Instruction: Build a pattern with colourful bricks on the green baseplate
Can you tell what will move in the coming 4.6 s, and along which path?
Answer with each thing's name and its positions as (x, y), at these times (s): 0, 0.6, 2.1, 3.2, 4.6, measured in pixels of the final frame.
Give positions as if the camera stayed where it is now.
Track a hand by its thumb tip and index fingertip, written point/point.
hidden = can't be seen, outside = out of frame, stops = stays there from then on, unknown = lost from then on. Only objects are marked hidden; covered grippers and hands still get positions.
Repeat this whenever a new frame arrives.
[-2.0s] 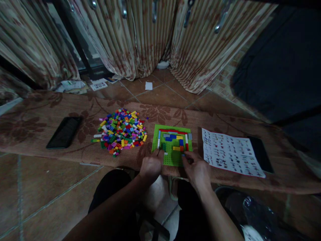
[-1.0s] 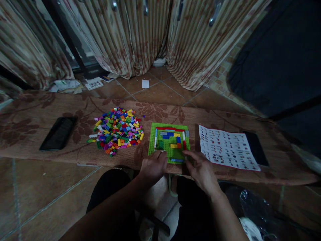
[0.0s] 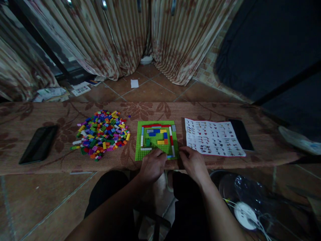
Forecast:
grey brick: (174, 129) (174, 129) (174, 129) (173, 128) (121, 135)
left hand: (166, 159)/(165, 160) (164, 160)/(165, 163) (156, 154)/(158, 152) (135, 113)/(139, 116) (24, 110)/(36, 111)
right hand: (182, 152)/(178, 150) (173, 153)/(176, 151) (180, 144)/(179, 148) (174, 131)/(172, 126) (121, 136)/(118, 131)

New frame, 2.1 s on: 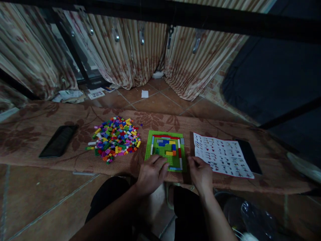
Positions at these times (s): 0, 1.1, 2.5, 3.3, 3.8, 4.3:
grey brick: (182, 141) (182, 141) (137, 142) (136, 145) stops
left hand: (167, 165)/(168, 162) (152, 123)/(154, 126) (65, 111)/(72, 113) (36, 116)/(45, 118) (30, 118)/(41, 119) (30, 118)/(40, 119)
right hand: (189, 157)/(187, 161) (183, 144)/(181, 138) (133, 143)/(131, 137) unknown

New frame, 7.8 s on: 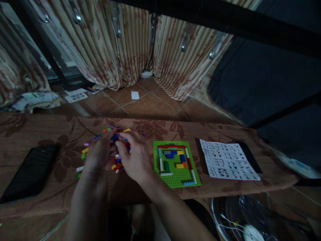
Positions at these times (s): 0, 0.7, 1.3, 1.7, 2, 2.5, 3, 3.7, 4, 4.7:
dark blue brick: (116, 138) (170, 157) (170, 159) (170, 160) (173, 158) (171, 161) (171, 161) (170, 158) (168, 156) (166, 159)
right hand: (123, 143)/(121, 137) (176, 160)/(172, 157) (176, 161)/(172, 160) (175, 162)/(171, 159) (177, 161)/(174, 159) (175, 163)/(173, 161) (175, 162)/(174, 164) (173, 161)/(172, 160) (170, 157)/(170, 159) (170, 154)/(171, 158)

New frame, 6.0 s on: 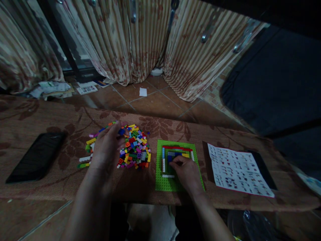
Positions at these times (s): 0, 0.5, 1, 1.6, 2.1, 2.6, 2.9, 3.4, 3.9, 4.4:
dark blue brick: (122, 132) (123, 132) (142, 138) (192, 175) (209, 174) (196, 182) (192, 183) (190, 183) (189, 181) hidden
left hand: (124, 123)/(126, 127) (124, 123)/(128, 127) (146, 132)/(148, 131) (193, 167)/(194, 161) (168, 136)/(165, 145) (170, 139)/(169, 146) (168, 139)/(168, 144) (165, 138)/(165, 141) stops
right hand: (171, 162)/(172, 165) (175, 159)/(175, 162) (193, 154)/(190, 155) (181, 173)/(179, 162) (206, 174)/(201, 166) (197, 181)/(191, 175) (195, 179)/(190, 170) (192, 179)/(185, 176) (195, 176)/(191, 175) (186, 177)/(189, 182)

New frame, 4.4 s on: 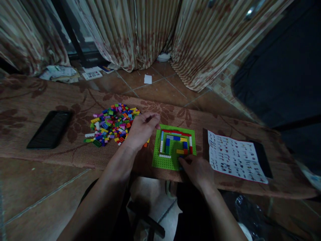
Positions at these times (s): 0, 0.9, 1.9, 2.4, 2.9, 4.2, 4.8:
left hand: (160, 117)/(162, 121) (158, 117)/(160, 121) (159, 117)/(161, 120) (182, 150)/(182, 153) (186, 160)/(186, 160) (183, 162)/(180, 163) (183, 162)/(180, 162)
right hand: (181, 158)/(184, 163) (181, 160)/(184, 166) (182, 160)/(184, 166) (194, 169)/(192, 165) (190, 172)/(186, 169) (188, 168)/(186, 173) (188, 169)/(187, 176)

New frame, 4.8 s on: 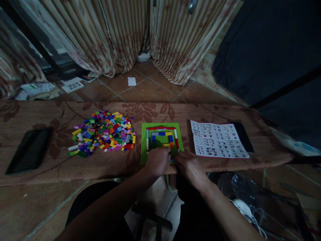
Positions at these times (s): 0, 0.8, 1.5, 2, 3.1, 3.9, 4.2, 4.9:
left hand: (169, 155)/(168, 156) (169, 154)/(168, 155) (169, 154)/(169, 154) (170, 153)/(169, 153) (170, 160)/(167, 163) (168, 162)/(167, 164) (166, 164)/(167, 163) (161, 149)/(159, 152)
right hand: (175, 160)/(175, 167) (175, 161)/(175, 167) (176, 163)/(174, 166) (176, 162)/(173, 163) (180, 160)/(177, 163) (180, 159)/(178, 165) (179, 159)/(178, 166) (179, 154)/(175, 153)

